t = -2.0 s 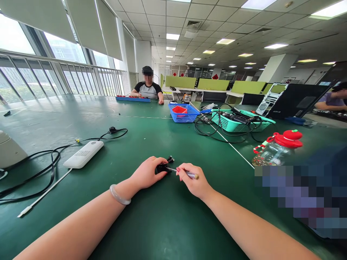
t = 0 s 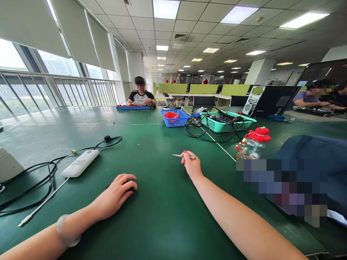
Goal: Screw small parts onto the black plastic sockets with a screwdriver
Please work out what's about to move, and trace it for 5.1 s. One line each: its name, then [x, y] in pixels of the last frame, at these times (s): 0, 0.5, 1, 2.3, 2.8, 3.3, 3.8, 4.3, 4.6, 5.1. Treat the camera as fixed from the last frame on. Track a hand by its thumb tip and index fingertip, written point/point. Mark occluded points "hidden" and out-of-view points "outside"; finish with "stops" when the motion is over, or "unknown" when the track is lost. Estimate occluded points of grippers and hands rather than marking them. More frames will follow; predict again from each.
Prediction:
silver screwdriver with gold cap: [185, 157] [183, 157] [184, 157] [182, 157] [181, 159] [181, 158] [180, 159] [176, 161] [179, 172] [172, 178]
black plastic socket body: [130, 189] [84, 190] [84, 190] [84, 190] [84, 190] [80, 189] [82, 189] [96, 190] [158, 171] [160, 168]
black rectangular socket frame: hidden [68, 198] [68, 198] hidden hidden [76, 187] [77, 189] hidden hidden hidden
small black insert with metal contacts: [120, 174] [68, 178] hidden [81, 190] [81, 190] hidden hidden hidden hidden hidden
left hand: [133, 189]/[136, 191] [66, 178]/[71, 172] unknown
right hand: [184, 150]/[181, 158] [182, 151]/[179, 159] [181, 152]/[179, 159] [181, 153]/[178, 160] [180, 154]/[177, 161] [179, 155]/[177, 162] [178, 155]/[176, 161] [174, 159]/[171, 164] [172, 168]/[175, 177] [166, 175]/[168, 182]

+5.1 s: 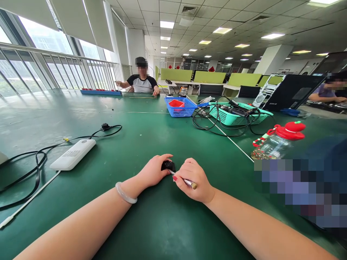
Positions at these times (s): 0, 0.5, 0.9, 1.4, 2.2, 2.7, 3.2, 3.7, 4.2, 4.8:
silver screwdriver with gold cap: [183, 180] [179, 189] [181, 189] [181, 189] [187, 176] [185, 171] [189, 161] [190, 161] [186, 174] [192, 164]
small black insert with metal contacts: hidden [170, 165] [170, 165] [170, 164] [168, 162] [171, 158] [179, 155] stops
left hand: [168, 171]/[173, 157] [170, 171]/[173, 162] [170, 171]/[173, 161] [170, 171]/[173, 161] [172, 171]/[172, 163] [171, 171]/[172, 161] [171, 172]/[172, 163] stops
right hand: [175, 176]/[177, 184] [170, 186]/[178, 192] [172, 183]/[178, 190] [173, 182]/[180, 190] [182, 171]/[183, 180] [181, 168]/[180, 176] [185, 153]/[184, 165] [188, 152]/[187, 165] [181, 168]/[182, 180] [189, 156]/[187, 169]

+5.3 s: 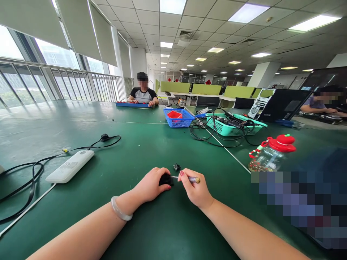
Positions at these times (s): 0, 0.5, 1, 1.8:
silver screwdriver with gold cap: [186, 178] [195, 168] [191, 168] [195, 164]
small black insert with metal contacts: [176, 168] [176, 168] [176, 168] [180, 184]
left hand: [170, 187]/[170, 177] [165, 172]/[166, 163] [160, 169]/[161, 167] [176, 184]/[179, 177]
right hand: [182, 172]/[181, 185] [193, 161]/[188, 171] [190, 159]/[188, 170] [197, 155]/[193, 164]

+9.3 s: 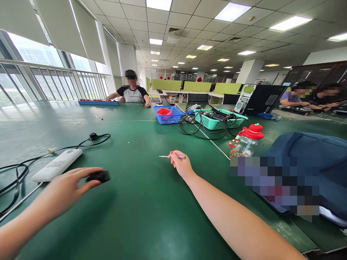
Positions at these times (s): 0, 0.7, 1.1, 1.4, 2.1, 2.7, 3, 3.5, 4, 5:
silver screwdriver with gold cap: [173, 157] [163, 185] [160, 189] [163, 183] [159, 190] [162, 182] [161, 186] [158, 188] [159, 184] [165, 174]
black plastic socket body: [99, 177] [153, 174] [152, 174] [151, 172] [151, 172] [150, 173] [151, 172] [151, 172] [149, 171] [151, 173]
black rectangular socket frame: [95, 177] hidden hidden hidden hidden hidden hidden hidden hidden [148, 173]
small black insert with metal contacts: hidden [151, 171] [151, 170] [150, 170] [150, 169] hidden hidden hidden [150, 165] [163, 161]
left hand: [99, 179]/[101, 171] [152, 176]/[157, 170] [151, 174]/[156, 169] [153, 174]/[156, 169] [150, 172]/[155, 167] [152, 173]/[155, 168] [150, 173]/[156, 168] [149, 173]/[155, 167] [151, 172]/[155, 163] [152, 176]/[154, 168]
right hand: [171, 151]/[169, 160] [156, 181]/[160, 188] [150, 188]/[159, 192] [155, 182]/[161, 187] [149, 189]/[158, 191] [153, 181]/[160, 186] [150, 184]/[159, 188] [148, 186]/[157, 190] [150, 183]/[157, 187] [158, 169]/[163, 181]

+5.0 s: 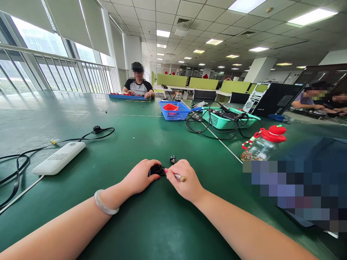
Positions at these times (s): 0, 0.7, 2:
silver screwdriver with gold cap: [175, 175] [177, 182] [177, 174]
right hand: [167, 169]/[172, 182] [169, 176]/[174, 188] [169, 169]/[168, 181]

